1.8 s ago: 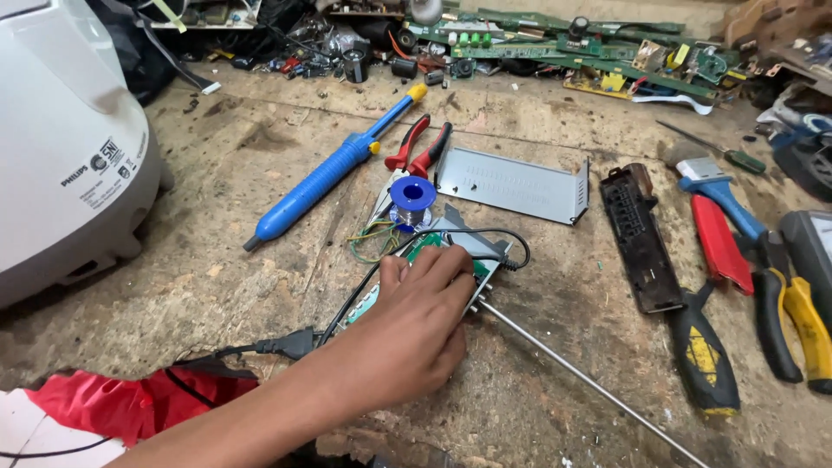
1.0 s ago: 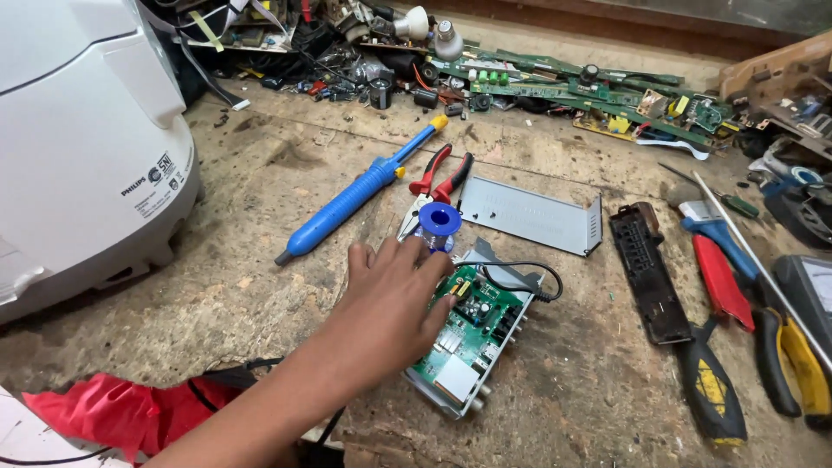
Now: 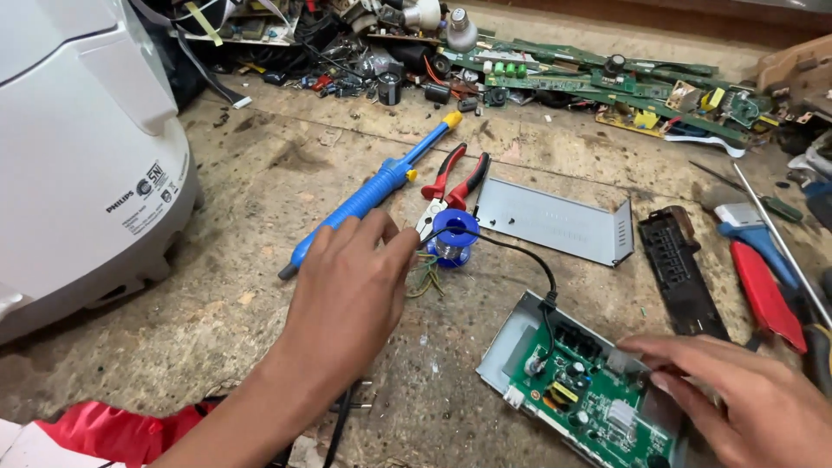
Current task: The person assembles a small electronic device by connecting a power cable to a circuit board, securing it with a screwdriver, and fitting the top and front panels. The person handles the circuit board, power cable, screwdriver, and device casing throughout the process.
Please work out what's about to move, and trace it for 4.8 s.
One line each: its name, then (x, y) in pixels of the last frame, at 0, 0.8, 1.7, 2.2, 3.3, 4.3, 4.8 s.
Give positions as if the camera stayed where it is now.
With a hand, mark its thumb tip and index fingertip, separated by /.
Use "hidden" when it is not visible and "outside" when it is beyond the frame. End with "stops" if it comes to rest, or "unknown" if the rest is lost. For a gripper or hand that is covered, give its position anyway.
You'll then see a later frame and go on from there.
metal chassis with green circuit board: (588, 393) (597, 392) (594, 381) (578, 384) (569, 388) (573, 385) (594, 385)
vented metal top cover, black outside and grey inside: (554, 222) (554, 222) (571, 244) (571, 238) (567, 247) (666, 277) (616, 397)
black power cable: (481, 237) (378, 324) (436, 303) stops
small black screws: (503, 220) (503, 220) (503, 220) (519, 275) hidden hidden hidden
left hand: (391, 261)/(405, 259) outside/(516, 320) (518, 438)/(526, 306) (501, 437)/(514, 308) (484, 440)/(506, 308) (511, 303)/(476, 225) (471, 390)/(504, 330)
right hand: (657, 381)/(621, 343) (625, 338)/(601, 328) (620, 280)/(607, 258) (522, 282)/(515, 281) (554, 205)/(547, 190) (772, 304)/(773, 325) (703, 429)/(726, 325)

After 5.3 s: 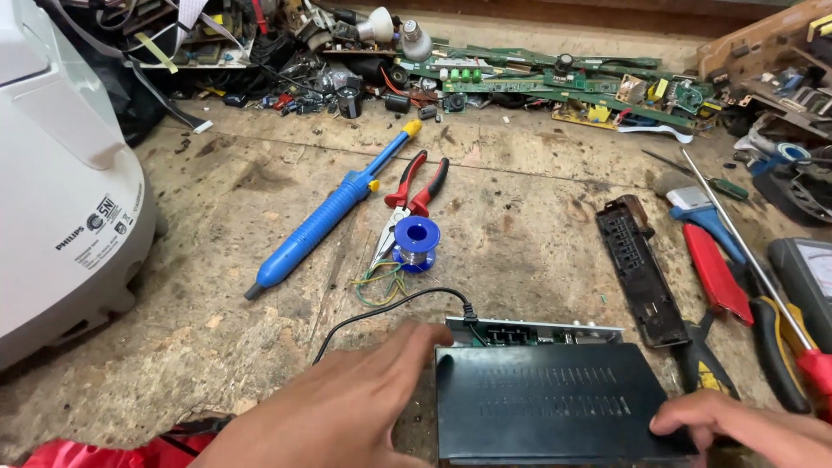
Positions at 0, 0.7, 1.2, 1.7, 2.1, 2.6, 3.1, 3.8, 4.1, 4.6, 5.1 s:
metal chassis with green circuit board: (536, 338) (539, 334) (544, 324) (533, 327) (533, 327) (533, 327) (533, 327) (533, 327) (546, 392) (538, 337) (577, 331)
vented metal top cover, black outside and grey inside: (559, 400) (542, 394) (535, 378) (534, 379) (536, 383) (543, 382) (586, 411) (573, 246) stops
black plastic front panel: (641, 270) (641, 270) (651, 252) (640, 326) (622, 326) (640, 319) (801, 263) (668, 368) (654, 364) (654, 365) (760, 294)
left hand: outside/(446, 340) (449, 462)/(451, 333) (453, 454)/(445, 319) (470, 467)/(465, 320) (467, 458)/(462, 326) (479, 457)/(472, 326) outside/(499, 338) (544, 371)/(530, 255) (453, 452)/(488, 325) (489, 380)/(484, 302) (499, 359)/(498, 321)
right hand: (681, 466)/(645, 437) (660, 347)/(670, 290) (687, 314)/(687, 259) (733, 367)/(739, 346) (677, 401)/(649, 362) (698, 362)/(675, 301) (792, 342)/(758, 258) (695, 410)/(685, 347) (682, 396)/(670, 339) (681, 401)/(678, 333) (778, 314)/(768, 282)

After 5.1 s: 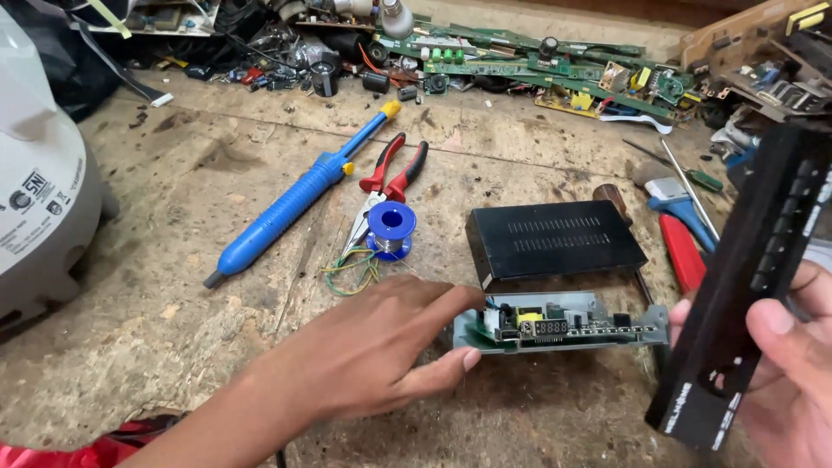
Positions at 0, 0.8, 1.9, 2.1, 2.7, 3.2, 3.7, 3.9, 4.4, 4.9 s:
metal chassis with green circuit board: (559, 325) (520, 308) (530, 318) (530, 324) (531, 325) (532, 319) (537, 302) (535, 300) (541, 304) (542, 305)
black plastic front panel: (741, 286) (635, 320) (603, 294) (590, 295) (583, 297) (574, 285) (573, 260) (572, 257) (577, 263) (579, 265)
left hand: (476, 354)/(477, 313) (462, 364)/(444, 325) (463, 335)/(449, 294) (466, 333)/(447, 292) (464, 323)/(461, 266) (464, 317)/(481, 251) (467, 312)/(479, 221) (474, 309)/(479, 214) (470, 313)/(476, 211) (475, 308)/(471, 204)
right hand: (758, 306)/(748, 274) (677, 326)/(671, 271) (640, 319)/(652, 258) (630, 319)/(635, 262) (624, 326)/(616, 265) (621, 314)/(613, 253) (618, 285)/(607, 234) (622, 284)/(608, 232) (627, 294)/(625, 232) (633, 298)/(628, 233)

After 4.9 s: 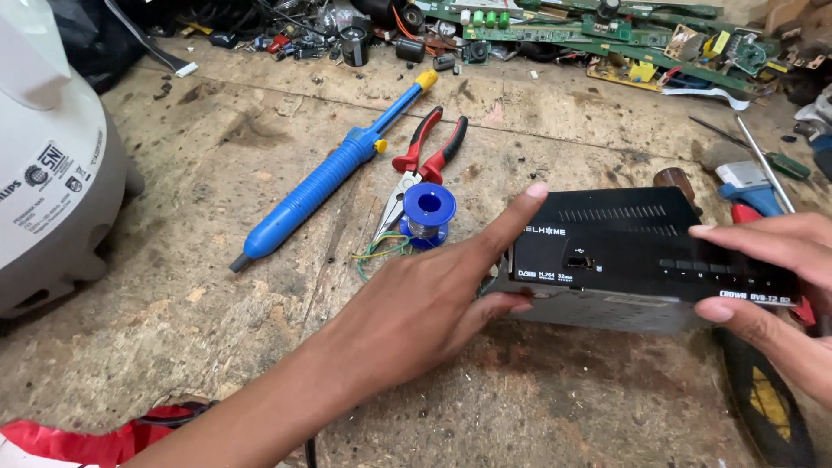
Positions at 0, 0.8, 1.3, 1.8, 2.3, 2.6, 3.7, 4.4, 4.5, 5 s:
metal chassis with green circuit board: (608, 309) (629, 303) (629, 308) (631, 306) (632, 317) (610, 317) (609, 376) (613, 381) (583, 407) (583, 407)
vented metal top cover, black outside and grey inside: (608, 214) (608, 214) (608, 214) (608, 214) (608, 214) (608, 214) (608, 214) (615, 225) (613, 226) (647, 308)
black plastic front panel: (653, 264) (635, 258) (632, 262) (634, 256) (629, 273) (619, 353) (599, 434) (597, 436) stops
left hand: (527, 308)/(532, 190) (521, 298)/(528, 184) (523, 298)/(529, 198) (522, 299)/(553, 217) (514, 311)/(555, 241) (514, 425)/(543, 322) (508, 449)/(536, 278) (507, 457)/(533, 270) outside/(525, 261) (467, 463)/(484, 254)
right hand: (710, 303)/(708, 226) (765, 301)/(740, 238) (755, 307)/(726, 256) (750, 306)/(724, 254) (746, 330)/(719, 257) (728, 405)/(707, 329) (679, 467)/(676, 283) (631, 293)/(598, 159) (629, 278)/(600, 165) (652, 391)/(635, 244)

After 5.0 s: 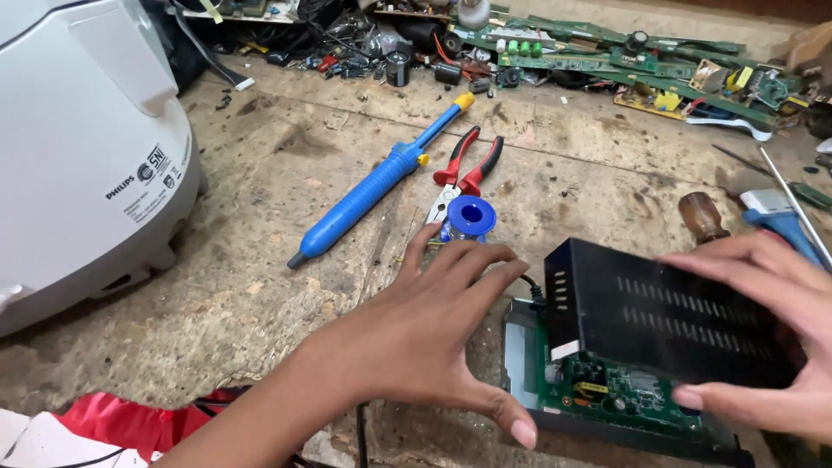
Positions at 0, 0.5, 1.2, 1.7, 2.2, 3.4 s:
metal chassis with green circuit board: (598, 383) (598, 383) (598, 383) (598, 383) (645, 429) (564, 409)
vented metal top cover, black outside and grey inside: (676, 319) (632, 349) (649, 354) (652, 354) (654, 367) (638, 405)
left hand: (523, 440)/(528, 261) (542, 396)/(543, 274) (519, 422)/(547, 281) (512, 406)/(549, 277) (537, 429)/(556, 281) outside/(545, 296)
right hand: (681, 396)/(667, 259) (623, 416)/(611, 289) (739, 448)/(713, 308) (736, 439)/(718, 299) (746, 451)/(713, 342) outside/(600, 317)

